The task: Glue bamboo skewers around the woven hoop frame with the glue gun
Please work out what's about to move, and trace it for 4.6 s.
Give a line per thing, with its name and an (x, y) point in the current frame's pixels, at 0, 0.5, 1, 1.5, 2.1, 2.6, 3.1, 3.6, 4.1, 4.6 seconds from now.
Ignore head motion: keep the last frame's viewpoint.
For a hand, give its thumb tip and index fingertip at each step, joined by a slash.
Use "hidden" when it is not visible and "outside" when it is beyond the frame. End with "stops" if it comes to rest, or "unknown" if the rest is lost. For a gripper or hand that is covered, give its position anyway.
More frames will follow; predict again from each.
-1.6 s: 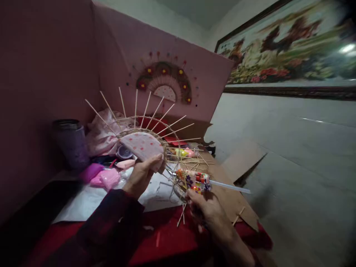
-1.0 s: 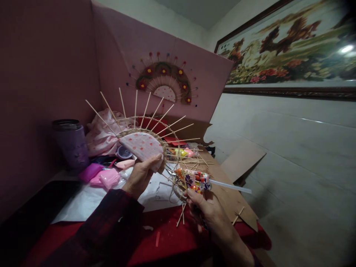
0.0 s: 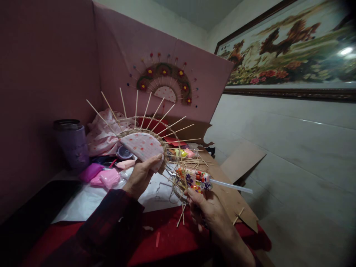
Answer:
floral hot glue gun: (197, 183) (196, 182) (200, 180) (219, 173) (216, 179) (214, 184) stops
left hand: (162, 155)/(159, 147) (163, 154)/(159, 146) (162, 155)/(158, 146) (158, 154)/(153, 142) (158, 154)/(154, 144) (157, 153)/(157, 149) (158, 154)/(157, 148) (159, 155)/(158, 148) (159, 155)/(158, 149) (165, 161)/(165, 149)
right hand: (189, 188)/(185, 199) (188, 188)/(185, 201) (190, 184)/(187, 197) (214, 175)/(215, 177) (204, 178)/(199, 176) (182, 178)/(172, 179) (173, 179)/(175, 178) (170, 181)/(173, 183) unknown

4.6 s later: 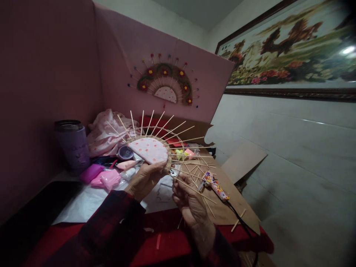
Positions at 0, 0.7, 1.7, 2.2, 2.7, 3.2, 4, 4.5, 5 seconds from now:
semicircular fan frame with bamboo skewers: (149, 149) (147, 150) (148, 152) (157, 155) (160, 151) (156, 153) (156, 155) (151, 151) (148, 150)
floral hot glue gun: (215, 185) (215, 185) (215, 185) (215, 185) (215, 185) (215, 185) (215, 185) (214, 182) (229, 179)
left hand: (166, 162)/(165, 150) (169, 162)/(170, 160) (172, 166)/(181, 169) (178, 168)/(185, 172) (180, 164)/(183, 168) (176, 166)/(180, 168) (177, 166)/(181, 170) (174, 162)/(178, 164) (171, 160)/(174, 162)
right hand: (178, 183)/(180, 180) (178, 181)/(176, 180) (182, 178)/(178, 182) (184, 188)/(181, 191) (187, 185)/(185, 191) (182, 194)/(177, 196) (190, 193)/(186, 194) (218, 189)/(216, 182) (225, 181)/(223, 184)

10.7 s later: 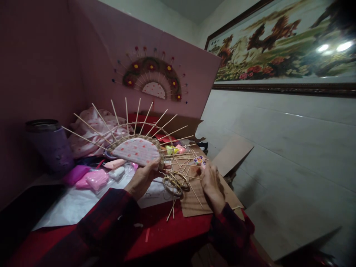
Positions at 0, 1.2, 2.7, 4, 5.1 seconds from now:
semicircular fan frame with bamboo skewers: (137, 150) (136, 151) (141, 149) (136, 145) (145, 148)
left hand: (160, 159)/(165, 162) (160, 158)/(164, 163) (164, 162)/(171, 166) (158, 157)/(162, 161) (164, 164)/(166, 172)

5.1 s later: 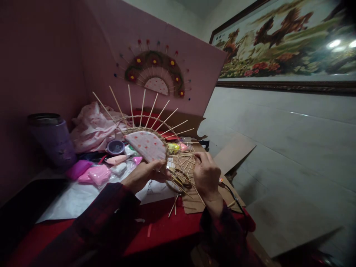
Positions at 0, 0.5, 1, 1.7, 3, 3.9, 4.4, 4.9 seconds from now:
right hand: (198, 156)/(194, 155) (186, 169)/(177, 160) (174, 175)/(173, 176) (173, 175)/(173, 174) (175, 177)/(174, 176) (179, 175)/(175, 174) (181, 176)/(177, 177) (178, 176)/(175, 176)

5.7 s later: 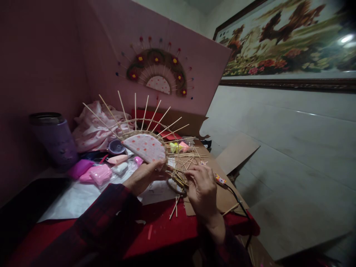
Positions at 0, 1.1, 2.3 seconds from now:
left hand: (166, 160)/(170, 166) (161, 158)/(166, 159) (161, 158)/(163, 163)
right hand: (189, 175)/(185, 176) (200, 166)/(197, 172) (217, 164)/(213, 166)

